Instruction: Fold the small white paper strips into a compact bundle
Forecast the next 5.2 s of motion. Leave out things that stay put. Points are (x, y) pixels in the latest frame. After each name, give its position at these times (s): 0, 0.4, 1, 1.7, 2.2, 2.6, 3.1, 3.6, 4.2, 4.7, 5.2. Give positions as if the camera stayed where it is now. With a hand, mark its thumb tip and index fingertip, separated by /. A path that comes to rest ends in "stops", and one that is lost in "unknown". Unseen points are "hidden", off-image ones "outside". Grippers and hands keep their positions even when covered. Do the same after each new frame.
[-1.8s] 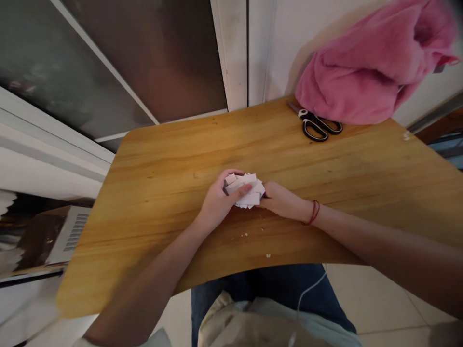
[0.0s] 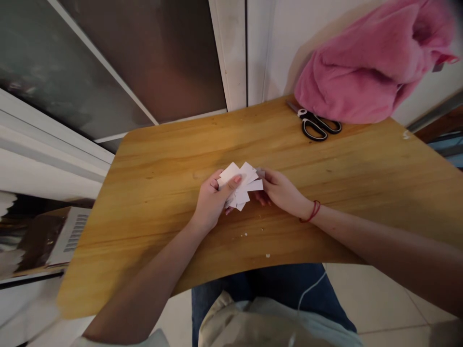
bunch of small white paper strips: (240, 184) (240, 187) (249, 176) (245, 188) (263, 161) (266, 181) (262, 181) (261, 183) stops
left hand: (241, 175)/(236, 180) (245, 181)/(233, 186) (244, 182)/(241, 173) (248, 187)/(241, 179) (224, 166)/(220, 159) (212, 161)/(216, 164) (240, 180)/(236, 170) (237, 196)/(234, 183) (236, 198)/(236, 194) (236, 182)/(233, 183) (234, 173)/(238, 178)
right hand: (252, 176)/(255, 187) (245, 179)/(248, 202) (250, 169)/(251, 186) (244, 184)/(247, 208) (269, 149)/(269, 182) (273, 142)/(288, 164) (259, 176)/(258, 166) (261, 183)/(262, 173) (259, 185)/(264, 182) (254, 172)/(258, 173) (260, 177)/(249, 177)

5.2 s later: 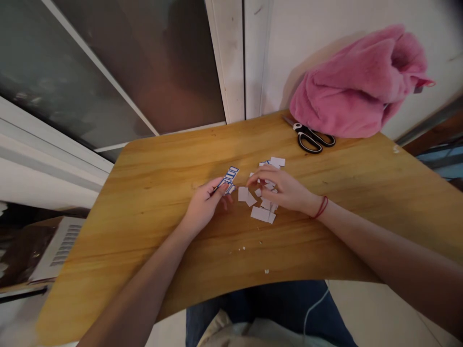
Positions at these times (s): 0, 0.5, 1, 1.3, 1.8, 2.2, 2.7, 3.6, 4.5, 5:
left hand: (232, 184)/(236, 189) (230, 186)/(227, 188) (234, 199)/(236, 196) (243, 212)/(240, 195) (240, 197)/(238, 193) (239, 197)/(238, 194) (238, 197)/(238, 193) (216, 185)/(217, 180) (226, 194)/(220, 185) (215, 201)/(211, 193)
right hand: (258, 188)/(247, 189) (254, 179)/(252, 178) (279, 155)/(273, 153) (284, 159)/(280, 162) (281, 164)/(274, 154) (278, 168)/(276, 153) (275, 162)/(278, 162) (273, 168)/(277, 162) (271, 160)/(274, 153) unknown

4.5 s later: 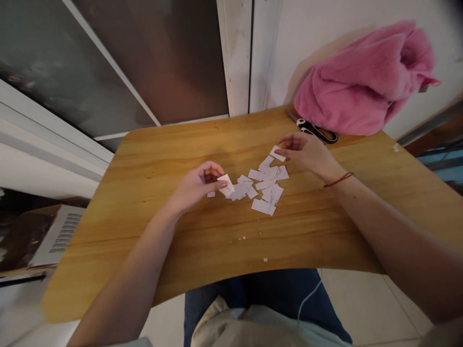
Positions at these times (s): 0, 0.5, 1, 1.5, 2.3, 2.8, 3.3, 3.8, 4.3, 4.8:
bunch of small white paper strips: (258, 185) (258, 186) (257, 188) (256, 189) (252, 195) (252, 195) (251, 202) (252, 203) (250, 206) (247, 204)
left hand: (229, 184)/(222, 176) (217, 192)/(212, 184) (226, 173)/(221, 171) (236, 190)/(232, 183) (227, 179)/(225, 176) (229, 179)/(228, 175) (237, 189)/(233, 180) (243, 206)/(240, 187) (239, 207)/(234, 188) (248, 220)/(241, 193)

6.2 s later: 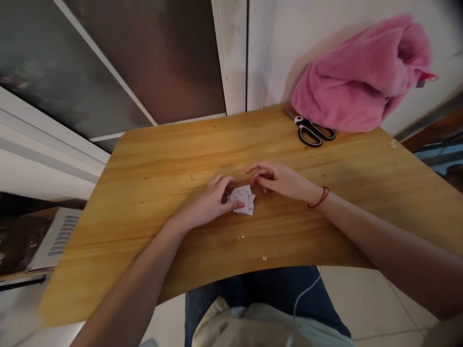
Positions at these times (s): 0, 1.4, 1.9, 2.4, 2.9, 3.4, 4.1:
bunch of small white paper strips: (242, 200) (234, 180) (233, 191) (232, 194) (241, 180) (242, 182) (245, 184)
left hand: (246, 204)/(241, 187) (238, 184)/(233, 180) (237, 199)/(235, 188) (234, 202)/(232, 196) (239, 184)/(242, 182) (239, 190)/(240, 181) (238, 191)/(247, 176)
right hand: (258, 182)/(246, 175) (243, 184)/(242, 176) (251, 172)/(247, 175) (250, 175)/(246, 176) (246, 184)/(248, 184) (246, 187)/(253, 188) (246, 190)/(248, 182)

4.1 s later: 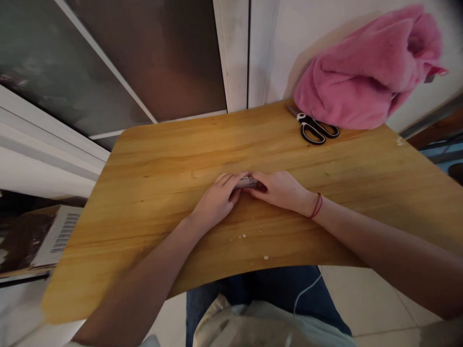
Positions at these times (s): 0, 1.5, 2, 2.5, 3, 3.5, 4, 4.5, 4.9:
left hand: (239, 190)/(248, 175) (237, 190)/(248, 174) (231, 185)/(235, 176) (232, 185)/(231, 181) (241, 193)/(237, 177) (234, 190)/(231, 188) (241, 191)/(243, 184) (235, 190)/(233, 181) (231, 186)/(236, 182)
right hand: (247, 189)/(249, 181) (249, 188)/(252, 183) (248, 189)/(256, 189) (249, 190)/(255, 188) (248, 189)/(253, 188) (248, 190)/(254, 188) (247, 189)/(250, 184) stops

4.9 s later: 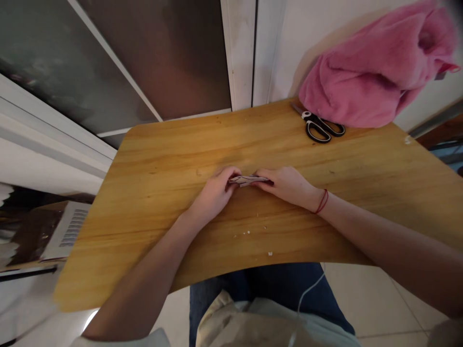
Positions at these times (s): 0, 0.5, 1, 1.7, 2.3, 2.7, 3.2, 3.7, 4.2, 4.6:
left hand: (236, 183)/(241, 179) (242, 189)/(247, 179) (242, 183)/(250, 163) (241, 182)/(244, 170) (240, 176)/(243, 176) (228, 177)/(233, 179) (238, 188)/(240, 181) (239, 181)/(242, 176) (242, 187)/(243, 178) (249, 191)/(248, 173)
right hand: (255, 182)/(256, 182) (252, 184)/(251, 175) (250, 186)/(251, 176) (254, 180)/(255, 179) (251, 182)/(252, 182) (251, 183)/(253, 183) (252, 183)/(254, 182) (255, 178)/(254, 177) (254, 184)/(253, 179) (250, 185)/(247, 179)

